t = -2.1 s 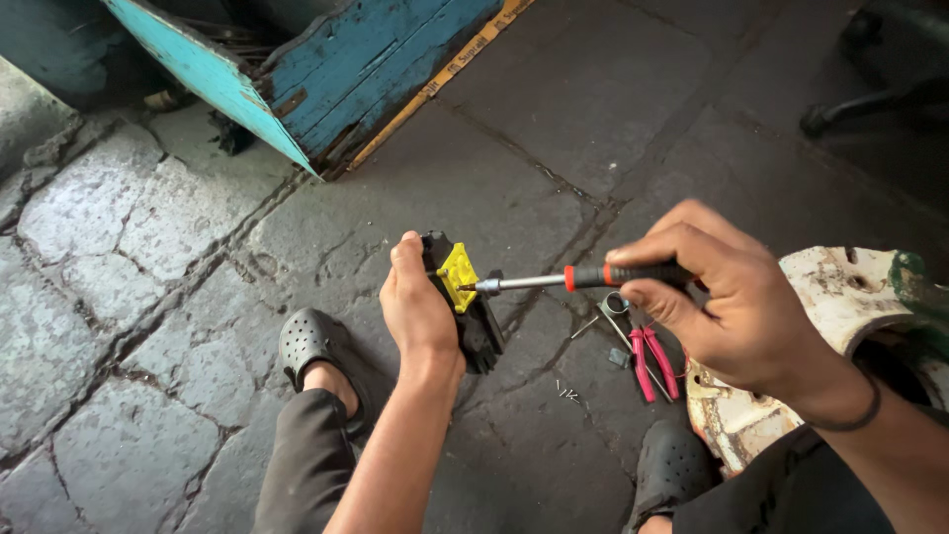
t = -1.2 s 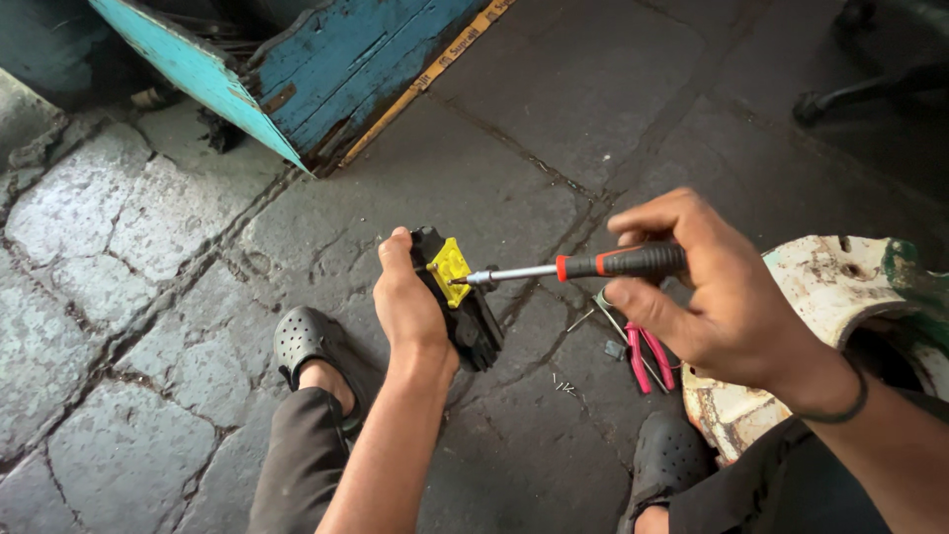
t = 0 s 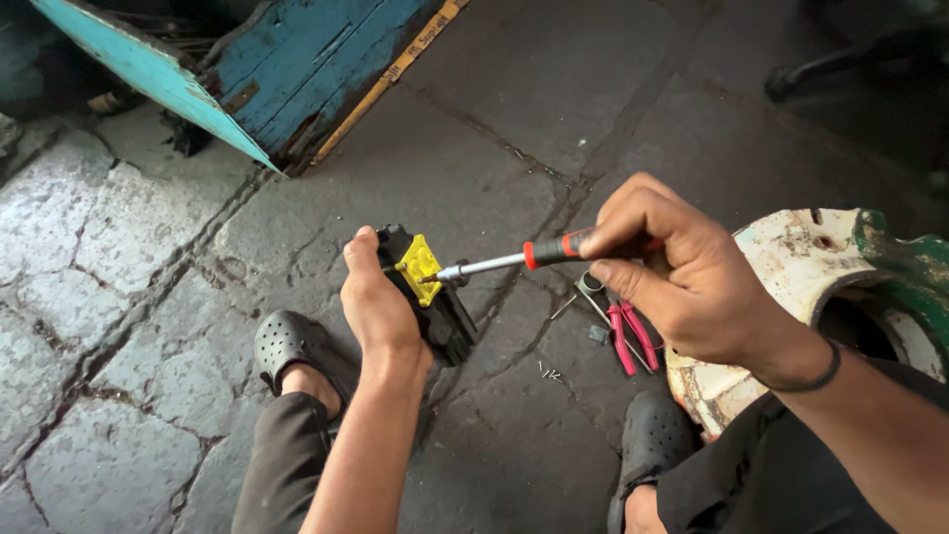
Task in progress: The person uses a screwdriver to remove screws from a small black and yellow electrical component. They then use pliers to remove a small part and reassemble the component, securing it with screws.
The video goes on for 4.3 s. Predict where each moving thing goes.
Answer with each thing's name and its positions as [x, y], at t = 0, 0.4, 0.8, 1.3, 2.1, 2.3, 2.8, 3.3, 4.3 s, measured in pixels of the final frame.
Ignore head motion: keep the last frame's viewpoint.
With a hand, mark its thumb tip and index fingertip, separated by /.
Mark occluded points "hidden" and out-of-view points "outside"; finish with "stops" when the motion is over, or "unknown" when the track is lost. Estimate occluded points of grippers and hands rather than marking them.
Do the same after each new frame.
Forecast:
red and black screwdriver: [543, 252] [549, 262] [555, 260] [554, 249] [554, 257] [549, 253] [551, 258] [557, 250] [560, 265]
right hand: [586, 265]/[589, 255] [601, 247]/[598, 248] [609, 246]/[599, 235] [604, 257]/[605, 221] [618, 245]/[606, 242] [605, 274]/[607, 244] [600, 275]/[602, 258] [617, 245]/[625, 205] [618, 236]/[604, 225]

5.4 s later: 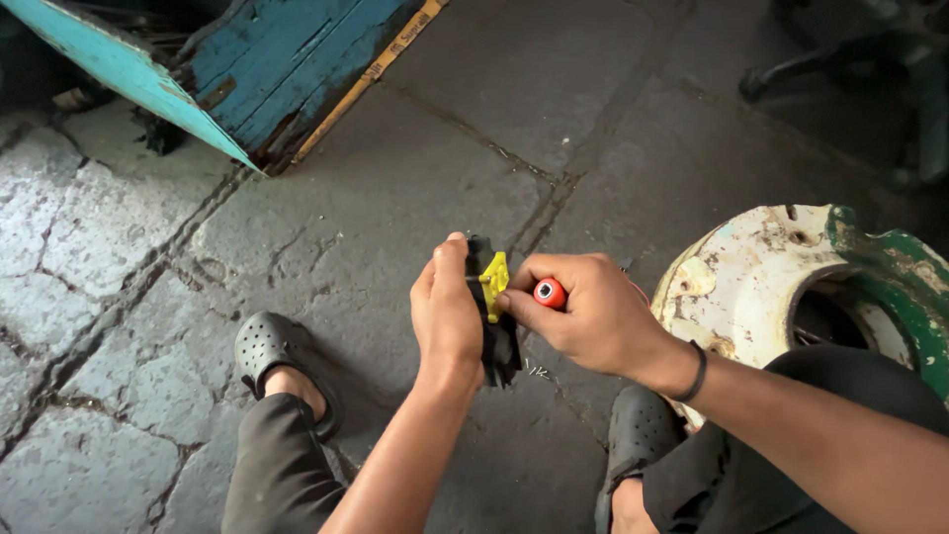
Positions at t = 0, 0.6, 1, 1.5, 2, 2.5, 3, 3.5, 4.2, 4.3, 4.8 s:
red and black screwdriver: [549, 294] [544, 297] [541, 298] [567, 278] [584, 397] [580, 397] [564, 297] [558, 236] [531, 232] stops
black and yellow electrical component: [492, 306] [498, 310] [495, 313] [474, 298] [416, 284] [423, 281] [415, 281] [418, 273] [426, 267] stops
small metal screw: [495, 301] [501, 295] [505, 291] [510, 286] [542, 365] [535, 360] hidden hidden hidden hidden hidden
left hand: [450, 236]/[479, 262] [458, 239]/[485, 264] [456, 240]/[487, 264] [418, 231]/[456, 245] [329, 222]/[377, 227] [343, 221]/[385, 226] [337, 217]/[379, 226] [343, 213]/[385, 221] [354, 207]/[396, 219] stops
right hand: [505, 300]/[519, 302] [514, 307]/[519, 294] [512, 307]/[509, 294] [523, 283]/[533, 274] [551, 366]/[556, 359] [538, 356]/[547, 354] [544, 275]/[548, 272] [625, 212]/[624, 225] [592, 207]/[570, 224] stops

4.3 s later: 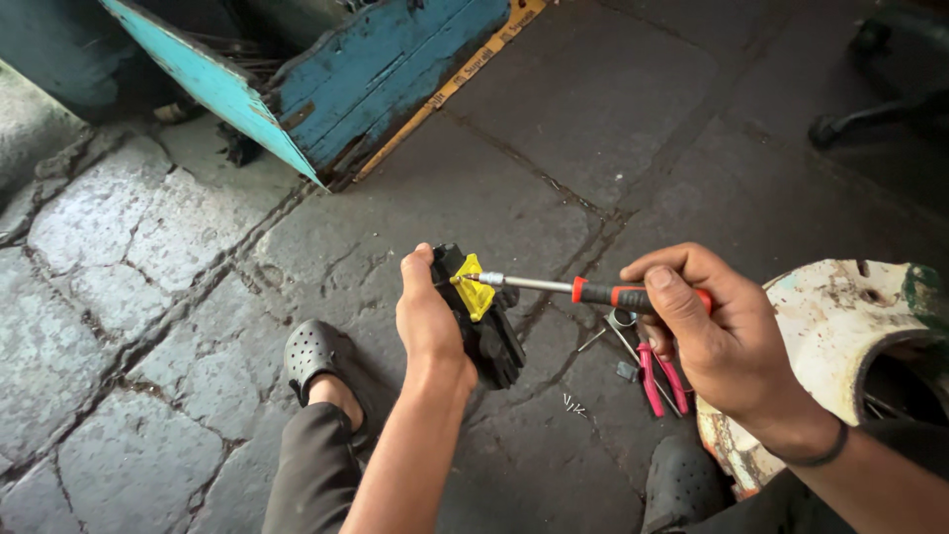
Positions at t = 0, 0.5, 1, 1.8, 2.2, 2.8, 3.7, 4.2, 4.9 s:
red and black screwdriver: [589, 291] [586, 293] [608, 297] [594, 310] [597, 310] [598, 304] [597, 288] stops
left hand: [417, 246]/[452, 261] [416, 247]/[455, 260] [436, 247]/[453, 276] [457, 245]/[446, 266] [464, 251]/[454, 268] [431, 238]/[444, 281] [432, 235]/[448, 276] [430, 233]/[449, 274] [425, 235]/[455, 266]
right hand: [656, 274]/[631, 286] [653, 277]/[628, 289] [672, 246]/[632, 293] [643, 303]/[602, 305] [639, 345]/[613, 314] [677, 273]/[618, 305] [641, 318]/[624, 285] [659, 318]/[636, 293] [667, 305]/[647, 287]

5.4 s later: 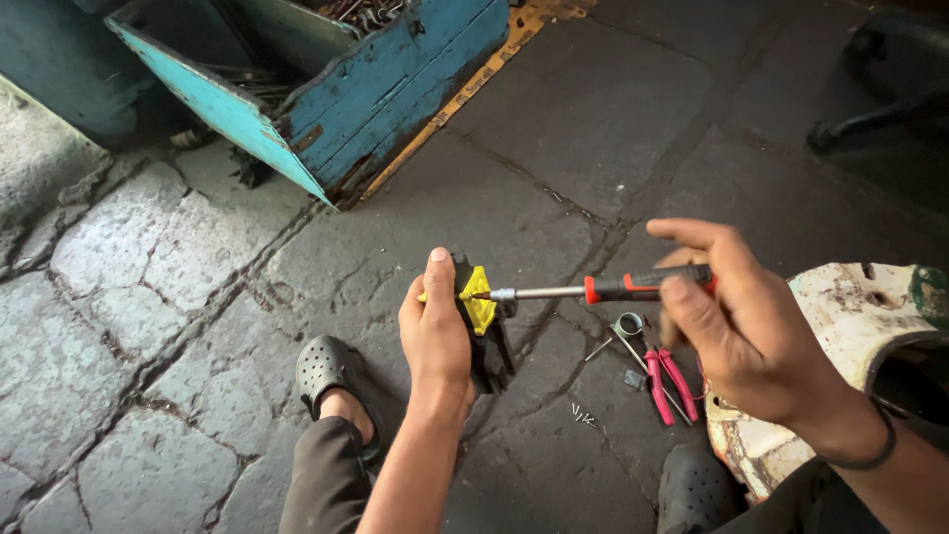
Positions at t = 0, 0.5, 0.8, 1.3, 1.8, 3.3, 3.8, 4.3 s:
right hand: [671, 279]/[655, 255] [652, 303]/[642, 283] [648, 319]/[646, 305] [650, 305]/[645, 278] [660, 283]/[636, 295] [666, 277]/[648, 270] [660, 300]/[667, 250] [660, 307]/[655, 293]

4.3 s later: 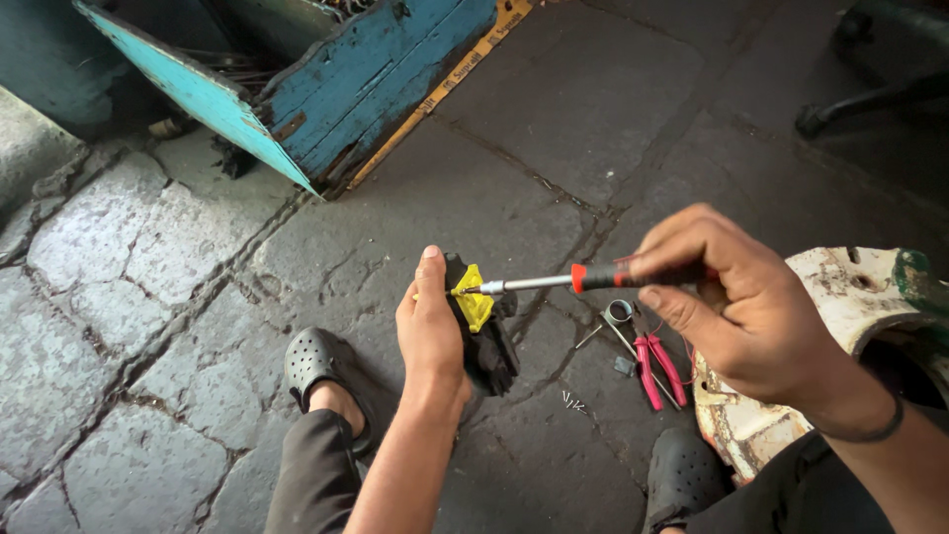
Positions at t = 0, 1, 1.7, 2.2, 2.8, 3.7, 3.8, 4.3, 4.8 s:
right hand: [652, 295]/[647, 281] [663, 271]/[662, 229] [673, 252]/[641, 255] [647, 302]/[638, 261] [670, 283]/[650, 243] [650, 279]/[623, 251] [652, 278]/[624, 257] [649, 295]/[629, 282] [677, 261]/[667, 220]

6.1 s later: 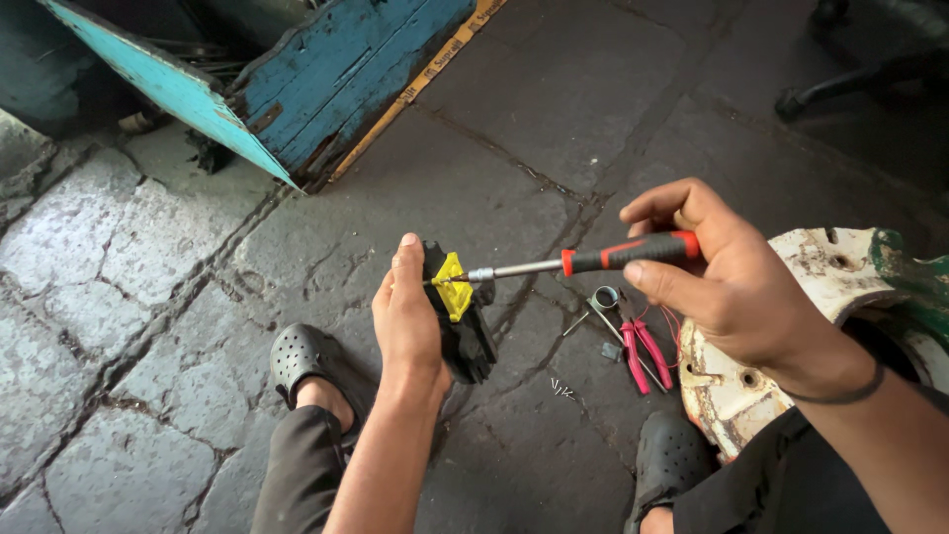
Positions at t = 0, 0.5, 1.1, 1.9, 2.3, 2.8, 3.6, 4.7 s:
red and black screwdriver: [577, 261] [575, 264] [575, 269] [577, 264] [574, 275] [577, 266] [627, 284] [595, 323]
black and yellow electrical component: [458, 307] [455, 306] [456, 305] [457, 306] [455, 307] [458, 307] [477, 313] [500, 330]
small metal screw: [443, 280] [443, 280] [443, 280] [443, 280] [443, 280] [443, 280] [443, 280] [538, 307]
left hand: [406, 240]/[437, 256] [400, 240]/[435, 253] [402, 240]/[436, 252] [404, 238]/[438, 256] [400, 239]/[434, 250] [404, 240]/[439, 254] [437, 244]/[464, 266] [476, 259]/[488, 298]
right hand: [636, 273]/[630, 227] [637, 263]/[632, 233] [633, 266]/[627, 237] [630, 282]/[623, 219] [637, 250]/[619, 236] [636, 239]/[621, 224] [637, 263]/[641, 246] [551, 314]/[556, 320]

